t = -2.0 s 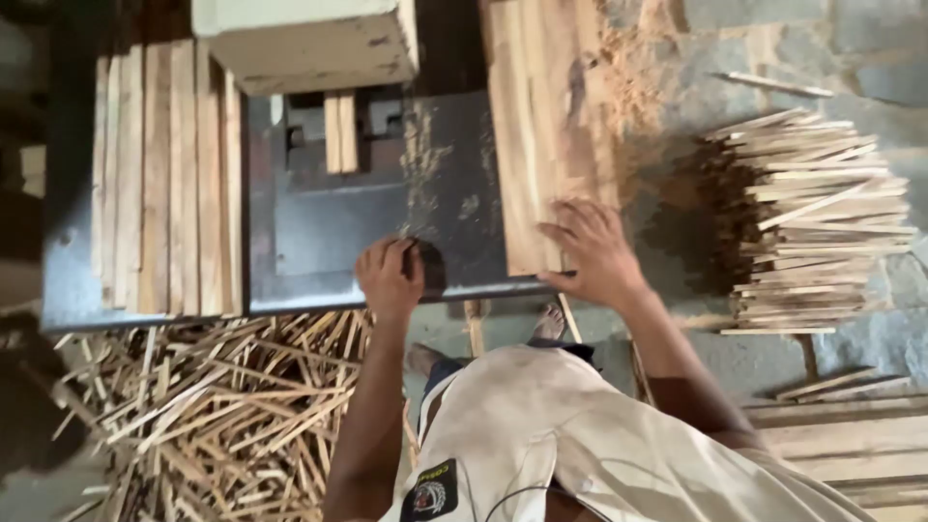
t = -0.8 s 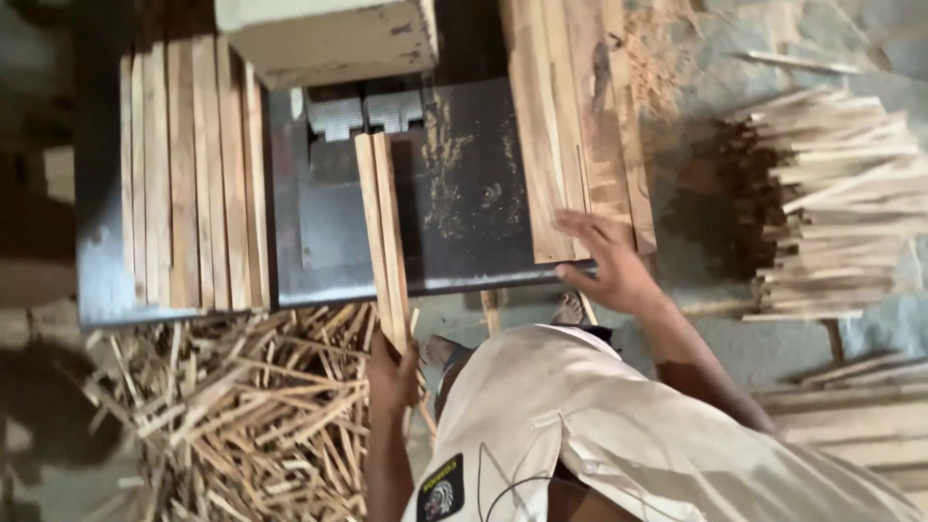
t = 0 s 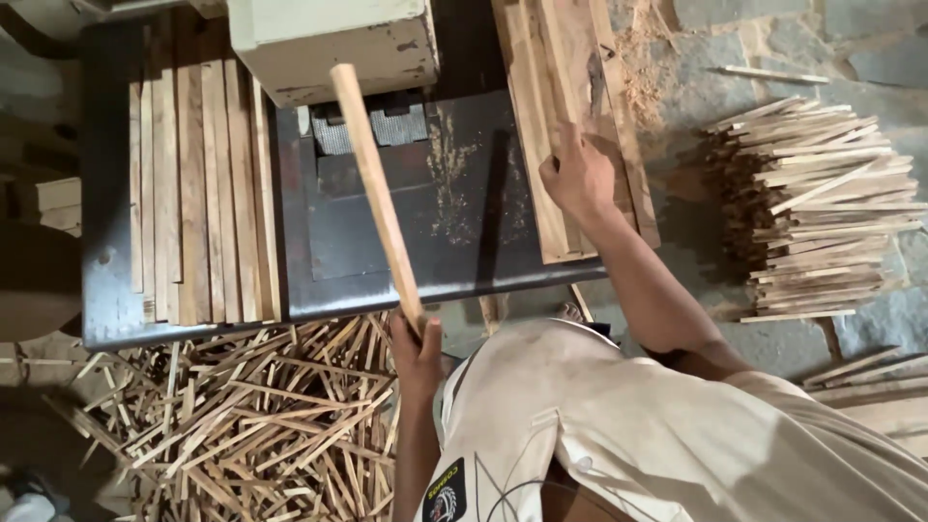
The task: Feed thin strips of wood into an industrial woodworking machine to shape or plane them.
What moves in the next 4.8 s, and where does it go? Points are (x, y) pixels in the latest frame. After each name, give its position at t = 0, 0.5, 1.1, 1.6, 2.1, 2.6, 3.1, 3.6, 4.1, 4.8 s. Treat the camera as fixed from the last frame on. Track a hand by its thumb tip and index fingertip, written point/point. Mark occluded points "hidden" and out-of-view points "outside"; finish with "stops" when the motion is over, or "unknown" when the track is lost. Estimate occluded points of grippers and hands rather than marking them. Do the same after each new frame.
pale wood strip: (380, 203) (217, 214) (162, 174) (162, 187) hidden hidden hidden hidden hidden hidden
tan wood strip: (555, 94) (520, 92) stops
light wood strip: hidden hidden hidden (278, 194) (278, 194) (278, 194) (303, 206) (103, 229) (123, 143) (149, 161)
left hand: (433, 319)/(414, 305) (305, 318)/(293, 315) (190, 253)/(181, 248) (187, 231)/(187, 215) (250, 255)/(227, 243) (349, 232)/(281, 220) (344, 313)/(330, 300) (185, 359)/(175, 354) (169, 247)/(152, 234) (501, 303)/(496, 301)
right hand: (547, 160)/(557, 125) (554, 142)/(558, 110) (573, 138)/(578, 125) (608, 132)/(611, 135) (602, 151)/(608, 154) (491, 144)/(506, 91) (504, 134)/(505, 116) (511, 157)/(520, 102) (534, 153)/(539, 122) (525, 139)/(534, 102)

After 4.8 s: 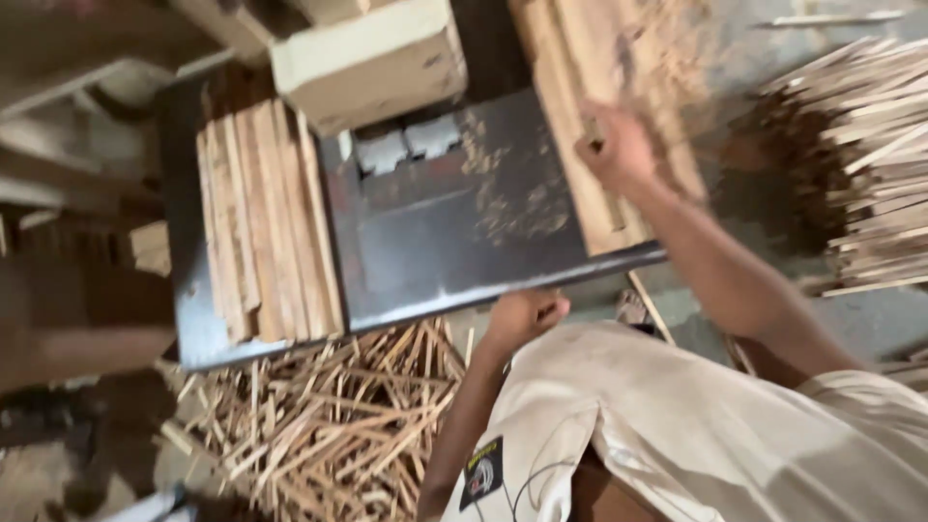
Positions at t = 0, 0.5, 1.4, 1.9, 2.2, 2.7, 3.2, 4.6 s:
thin reddish wood offcuts: hidden (449, 141) (449, 141) (449, 141) (449, 141) (397, 221) (328, 338) hidden
reddish wood strip: hidden hidden hidden hidden hidden hidden (372, 128) (424, 182)
wide reddish board with knot: hidden hidden hidden hidden hidden hidden (391, 123) (450, 196)
left hand: (565, 309)/(560, 307) (600, 274)/(603, 281) (583, 337)/(585, 349) (583, 337)/(584, 353) (569, 317)/(561, 323) (437, 257)/(414, 264) (409, 413)/(391, 411) (476, 254)/(409, 227)
right hand: (578, 142)/(584, 105) (577, 160)/(583, 133) (577, 151)/(578, 139) (575, 153)/(575, 140) (566, 155)/(565, 143) (558, 151)/(556, 140) (563, 151)/(563, 146) (598, 153)/(597, 141)

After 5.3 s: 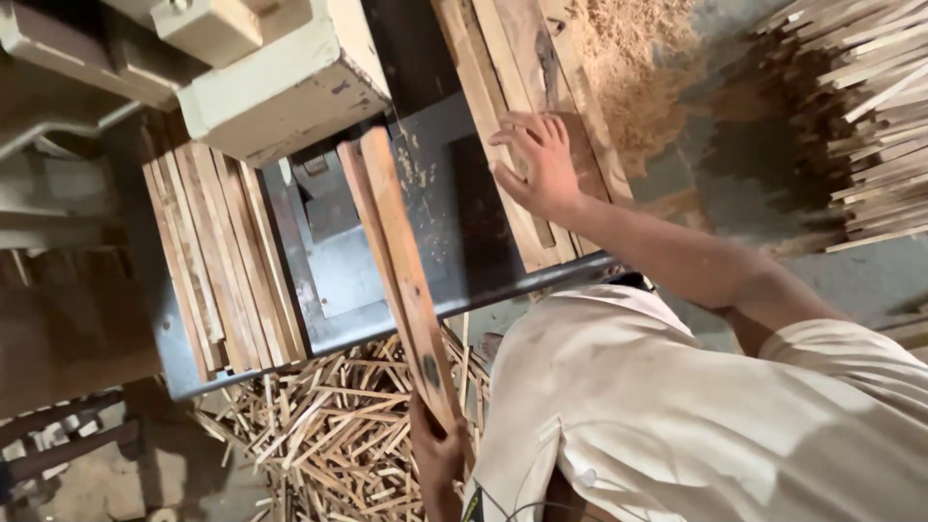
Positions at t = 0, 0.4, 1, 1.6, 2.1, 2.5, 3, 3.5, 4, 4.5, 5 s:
reddish wood strip: (386, 276) (361, 145) (236, 254) (87, 330) (110, 305) (149, 269) (140, 300) stops
wide reddish board with knot: (410, 276) (427, 163) (564, 93) (617, 52) (607, 43) (623, 67) (625, 109) (606, 107) (567, 116) (573, 107) (573, 107)
wood strip with black mark: hidden hidden hidden hidden (267, 273) (267, 273) (267, 273) (302, 272) (348, 199) (428, 123) (435, 123)
wide pale board: hidden hidden hidden (211, 250) (211, 250) (211, 250) (211, 250) (312, 277) (394, 215) (465, 147) (478, 146)
left hand: (457, 416)/(425, 385) (424, 314)/(408, 255) (385, 381)/(364, 361) (263, 394)/(259, 385) (202, 358)/(191, 358) (212, 330)/(196, 324) (259, 307)/(240, 300) (422, 346)/(402, 340) (458, 357)/(412, 325) (479, 204)/(442, 187) (485, 195)/(453, 179)
right hand: (498, 168)/(496, 145) (432, 214)/(423, 159) (546, 113)/(548, 71) (611, 64)/(630, 30) (615, 77)/(630, 38) (624, 89)/(642, 54) (611, 90)/(639, 44) (583, 116)/(614, 55) (549, 134)/(564, 72) (554, 131)/(571, 72) (554, 127)/(568, 68)

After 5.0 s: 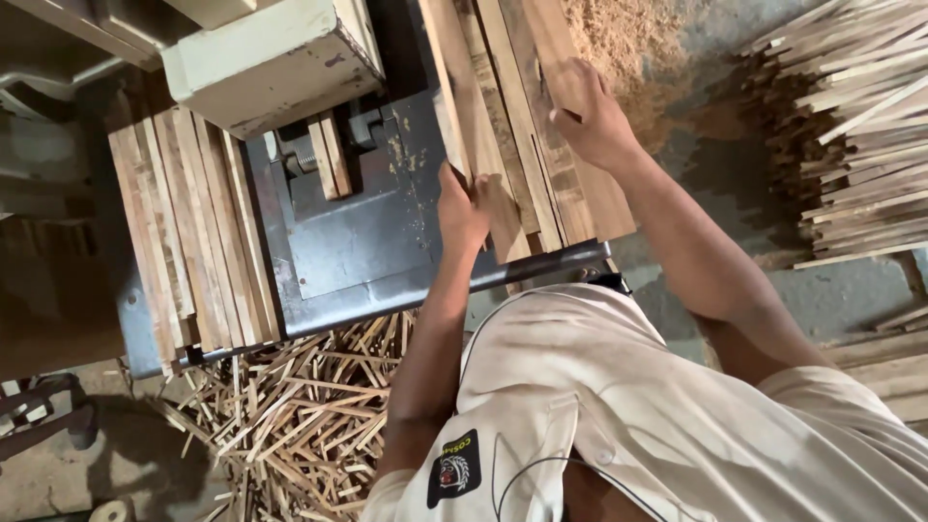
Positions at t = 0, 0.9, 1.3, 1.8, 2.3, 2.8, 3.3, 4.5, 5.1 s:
wide reddish board with knot: (580, 94) (548, 100) (519, 121) (472, 151) stops
wood strip with black mark: (444, 87) (476, 78) (485, 95) (173, 300) (180, 238) stops
wide pale board: (483, 116) (483, 152) stops
pale wood strip: (320, 160) (320, 160) (320, 160) (320, 160) (320, 160) (373, 296) (325, 211) (207, 244) (230, 184)
orange-brown wood strip: (336, 157) (336, 157) (336, 157) (336, 157) (336, 157) (378, 302) (368, 218) (595, 95) (593, 134)
left hand: (482, 175)/(453, 158) (520, 175)/(490, 150) (507, 175)/(485, 155) (258, 368)/(249, 372) (353, 278)/(308, 272) (414, 374)/(410, 353) (379, 318)/(347, 284) (289, 350)/(257, 340) (267, 261)/(249, 244)
right hand: (556, 112)/(574, 55) (553, 95)/(567, 60) (535, 126)/(563, 66) (548, 135)/(526, 117) (565, 129)/(558, 102) (566, 131)/(557, 109) (381, 282)/(375, 258) (592, 109)/(594, 71) (603, 167)/(610, 133)

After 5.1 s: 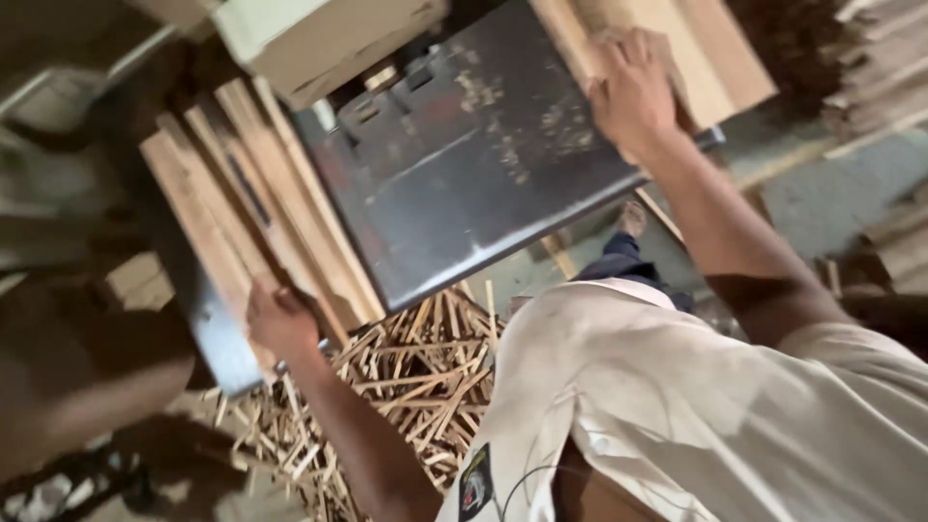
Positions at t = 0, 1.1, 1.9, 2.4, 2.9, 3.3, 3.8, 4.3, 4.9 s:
pale wood strip: (220, 225) (180, 297) (180, 297) hidden hidden hidden hidden hidden hidden
orange-brown wood strip: (587, 51) (505, 117) (473, 80) stops
cream wood strip: (376, 80) (376, 80) (335, 215) (360, 183) (297, 192) (293, 219) (238, 267) (198, 233) (222, 270)
cream wood strip with knot: (389, 74) (389, 74) (348, 206) (381, 182) (527, 69) (519, 55) (504, 62) stops
left hand: (282, 289)/(258, 277) (566, 217)/(502, 142) (402, 289)/(369, 292) (446, 296)/(411, 275) (447, 325)/(433, 321) (438, 332)/(425, 320) (341, 365)/(320, 373) (268, 316)/(228, 320) (330, 259)/(283, 272)
right hand: (605, 85)/(605, 44) (591, 105)/(604, 37) (581, 105)/(595, 33) (493, 253)/(467, 191) (525, 76)/(528, 23) (516, 73)/(508, 21) (517, 57)/outside (518, 46)/(494, 15) (509, 68)/(488, 37)

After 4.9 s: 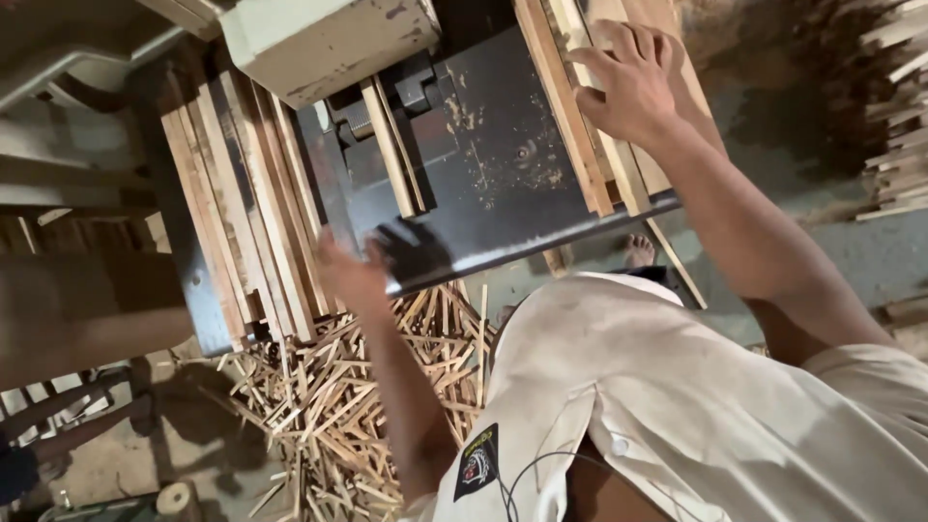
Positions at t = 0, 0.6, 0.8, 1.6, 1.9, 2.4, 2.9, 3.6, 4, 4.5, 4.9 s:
stack of wooden boards: (616, 65) (616, 65) (616, 65) (616, 65) (616, 65) (552, 73) (586, 88) (565, 58) (575, 8) outside outside
wide reddish board with knot: (679, 65) (679, 65) (679, 65) (679, 65) (633, 70) (569, 76) (618, 94) (628, 25) outside outside hidden
wide pale board: (604, 94) (604, 94) (604, 94) (604, 94) (604, 94) (604, 94) (586, 101) (586, 41) outside outside hidden
orange-brown wood strip: (566, 94) (566, 94) (566, 94) (566, 94) (566, 94) (566, 94) (539, 106) (515, 83) (523, 53) outside hidden
cream wood strip with knot: (600, 87) (600, 87) (600, 87) (600, 87) (600, 87) (600, 87) (573, 106) (540, 80) (540, 46) outside hidden
pale wood strip: (387, 149) (395, 165) (384, 187) (414, 303) (363, 255) (203, 249) (207, 187) (206, 205) (206, 205) hidden hidden
thin wood offcut: (402, 145) (405, 162) (393, 186) hidden hidden hidden hidden hidden hidden hidden hidden
left hand: (362, 230)/(315, 231) (429, 256)/(406, 230) (431, 293)/(407, 275) (471, 393)/(466, 392) (437, 362)/(426, 361) (243, 329)/(233, 334) (241, 265)/(232, 259) (595, 240)/(527, 176) (617, 200)/(543, 168) (562, 55)/(505, 29) outside
right hand: (585, 93)/(573, 59) (582, 126)/(576, 101) (584, 115)/(582, 101) unknown

